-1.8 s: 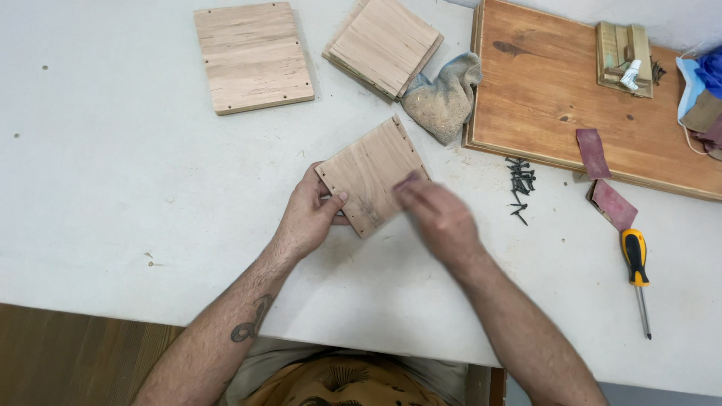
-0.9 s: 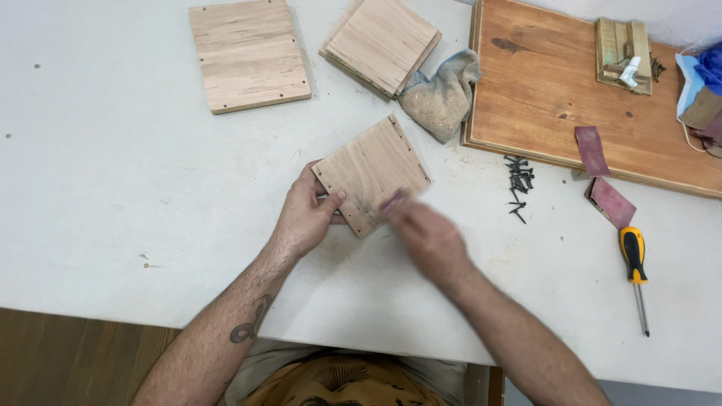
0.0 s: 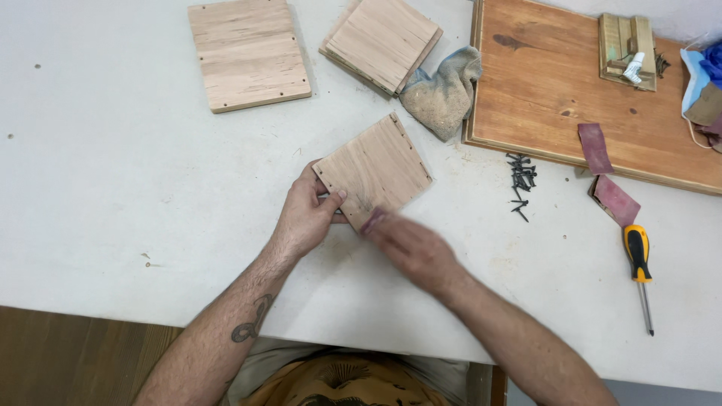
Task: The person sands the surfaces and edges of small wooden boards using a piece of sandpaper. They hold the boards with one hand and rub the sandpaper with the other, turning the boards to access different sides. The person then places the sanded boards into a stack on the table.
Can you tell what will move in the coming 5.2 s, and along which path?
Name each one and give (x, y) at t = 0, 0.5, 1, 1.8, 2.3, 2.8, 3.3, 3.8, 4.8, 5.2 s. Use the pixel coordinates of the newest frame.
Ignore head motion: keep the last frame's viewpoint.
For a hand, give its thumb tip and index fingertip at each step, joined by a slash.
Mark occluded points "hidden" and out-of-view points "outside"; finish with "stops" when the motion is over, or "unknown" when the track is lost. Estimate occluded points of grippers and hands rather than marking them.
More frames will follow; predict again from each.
small folded maroon sandpaper: (373, 220) (428, 167) (388, 217) (367, 227) (382, 199) (425, 157) (369, 195) (355, 216) (432, 139) (427, 136)
left hand: (343, 192)/(338, 160) (346, 193)/(339, 161) (346, 192)/(341, 162) (346, 191)/(338, 160) (347, 193)/(342, 160) (349, 195)/(343, 155) (345, 196)/(342, 157) (343, 192)/(342, 157) (351, 217)/(339, 146) (361, 215)/(355, 165)
right hand: (377, 242)/(369, 236) (435, 179)/(422, 173) (391, 232)/(379, 227) (370, 246)/(359, 246) (384, 219)/(376, 216) (429, 168)/(419, 161) (370, 216)/(362, 210) (364, 239)/(350, 231) (426, 154)/(422, 146) (425, 145)/(415, 138)

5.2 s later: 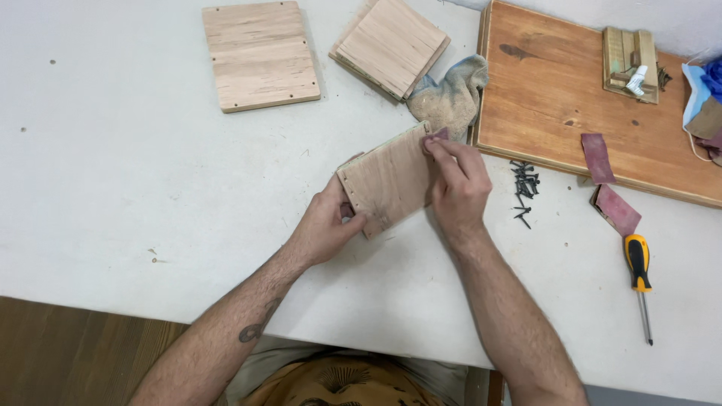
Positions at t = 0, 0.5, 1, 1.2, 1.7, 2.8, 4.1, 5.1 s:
small square wooden board with drilled holes: (389, 180) (394, 178) (408, 178) (407, 184) (411, 187) (412, 189) (387, 202) (388, 199)
small folded maroon sandpaper: (435, 140) (390, 170) (375, 194) (448, 145) (411, 166) (457, 148) (404, 215) (376, 245)
left hand: (368, 216)/(363, 167) (371, 214)/(365, 203) (381, 228)/(382, 167) (375, 226)/(381, 178) (375, 228)/(387, 185) (376, 229)/(388, 190) (347, 207)/(356, 193) (338, 197)/(345, 181)
right hand: (434, 149)/(424, 142) (382, 190)/(374, 183) (366, 220)/(355, 212) (448, 159)/(434, 151) (407, 186)/(393, 184) (458, 165)/(445, 157) (408, 233)/(396, 229) (380, 271)/(368, 264)

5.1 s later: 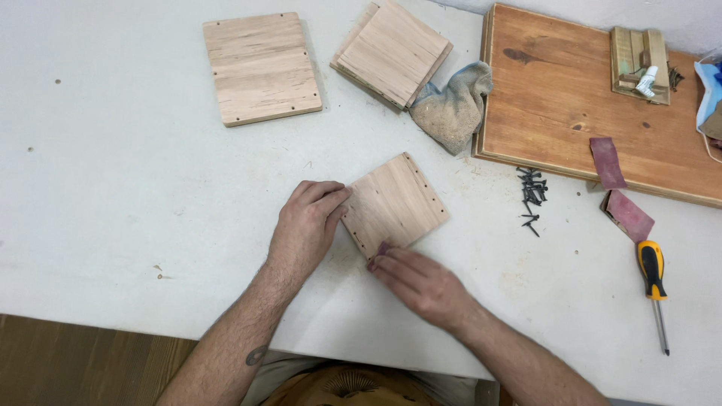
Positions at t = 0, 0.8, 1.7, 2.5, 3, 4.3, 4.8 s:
small square wooden board with drilled holes: (391, 208) (386, 209) (389, 208) (387, 209) (362, 181) (420, 167) (414, 177)
small folded maroon sandpaper: (380, 254) (402, 200) (343, 188) (539, 211) (549, 215) (540, 216) (540, 219)
left hand: (341, 206)/(347, 190) (323, 201)/(340, 182) (308, 192)/(333, 169) (398, 267)/(390, 198) (369, 236)/(368, 188) (390, 171)/(400, 147) (382, 184)/(403, 137)
right hand: (384, 279)/(373, 273) (403, 217)/(391, 209) (340, 209)/(328, 199) (559, 221)/(546, 213) (567, 219)/(556, 208) (554, 217)/(550, 210) (555, 220)/(552, 211)

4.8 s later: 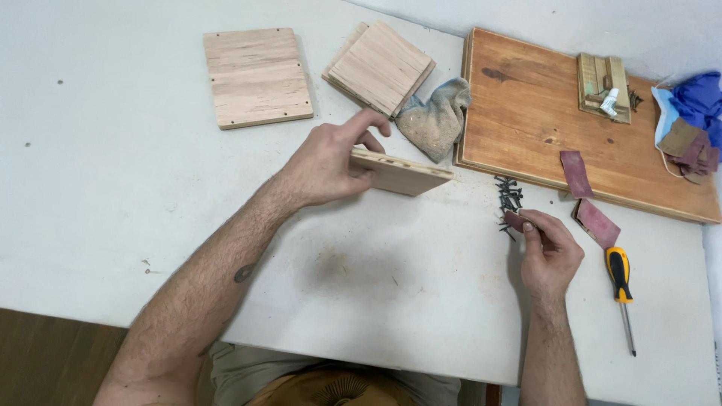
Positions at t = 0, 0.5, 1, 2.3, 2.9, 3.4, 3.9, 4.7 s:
small square wooden board with drilled holes: (397, 173) (387, 75) (384, 72) (397, 26) (399, 25) (399, 25) (392, 31) (404, 32)
larger wooden board with drilled holes: (257, 77) (257, 77) (257, 77) (257, 77) (256, 76) (328, 141) (338, 151) (338, 151)
stack of small wooden boards: (379, 69) (379, 69) (379, 69) (399, 39) (397, 38) (397, 38) (392, 42) (398, 46)
left hand: (368, 181)/(388, 137) (362, 78)/(390, 70) (380, 119)/(400, 66) (372, 77)/(368, 15) (289, 94)/(244, 56) (342, 155)/(335, 110) (400, 44)/(374, 8) (390, 83)/(381, 45)

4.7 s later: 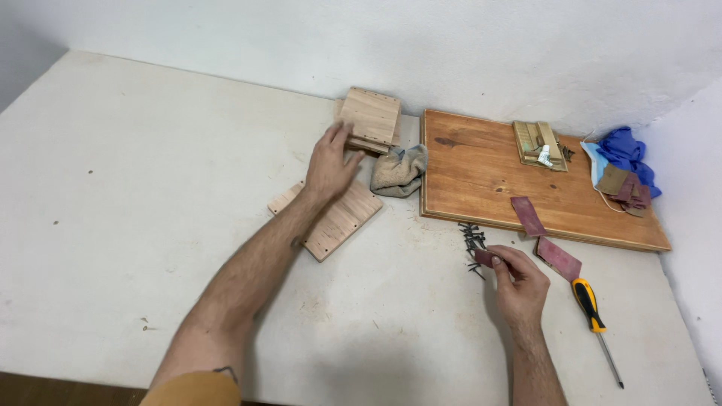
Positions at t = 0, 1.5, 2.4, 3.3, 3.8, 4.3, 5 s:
small folded maroon sandpaper: (485, 258) (477, 255) (456, 253) (387, 267) (357, 304) (401, 251) (389, 259)
larger wooden board with drilled holes: (325, 212) (325, 212) (336, 208) (352, 267) stops
left hand: (363, 153)/(353, 125) (355, 136)/(351, 121) (338, 227)/(318, 191) (326, 264)/(326, 229) (329, 262)/(331, 232) (322, 251)/(324, 228) (319, 247)/(321, 228)
right hand: (497, 256)/(492, 249) (491, 257)/(482, 249) (467, 257)/(458, 250) (386, 285)/(377, 277) (363, 327)/(351, 323) (409, 263)/(396, 257) (389, 274)/(381, 266)

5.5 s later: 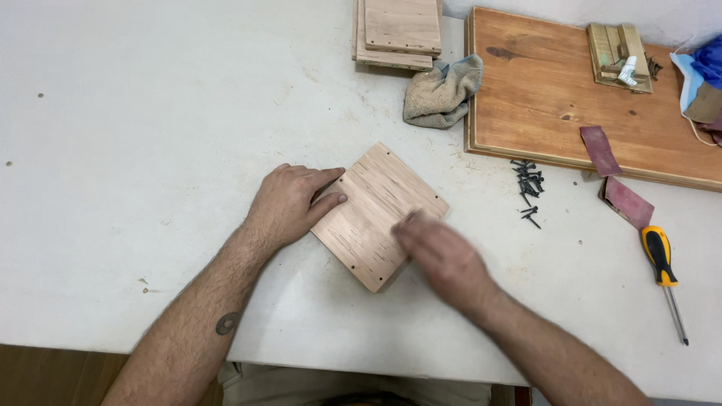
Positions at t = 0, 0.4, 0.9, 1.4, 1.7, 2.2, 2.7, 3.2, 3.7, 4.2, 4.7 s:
small folded maroon sandpaper: (407, 223) (390, 247) (375, 268) (420, 209) (380, 272) (441, 203) (401, 231) (370, 274) (392, 231) (410, 207) (376, 262)
left hand: (342, 193)/(342, 171) (341, 191)/(341, 170) (342, 195)/(340, 173) (340, 192)/(341, 174) (338, 193)/(340, 173) (335, 193)/(338, 177) (336, 191)/(338, 175) (336, 195)/(336, 176) (335, 193)/(339, 176) (336, 188)/(339, 174) (414, 90)/(403, 64)
right hand: (405, 248)/(394, 238) (396, 264)/(384, 261) (387, 296)/(374, 288) (423, 227)/(410, 220) (390, 298)/(374, 294) (448, 217)/(435, 212) (406, 251)/(391, 246) (382, 300)/(366, 292) (400, 246)/(383, 243) (411, 227)/(402, 219) (371, 281)/(371, 279)

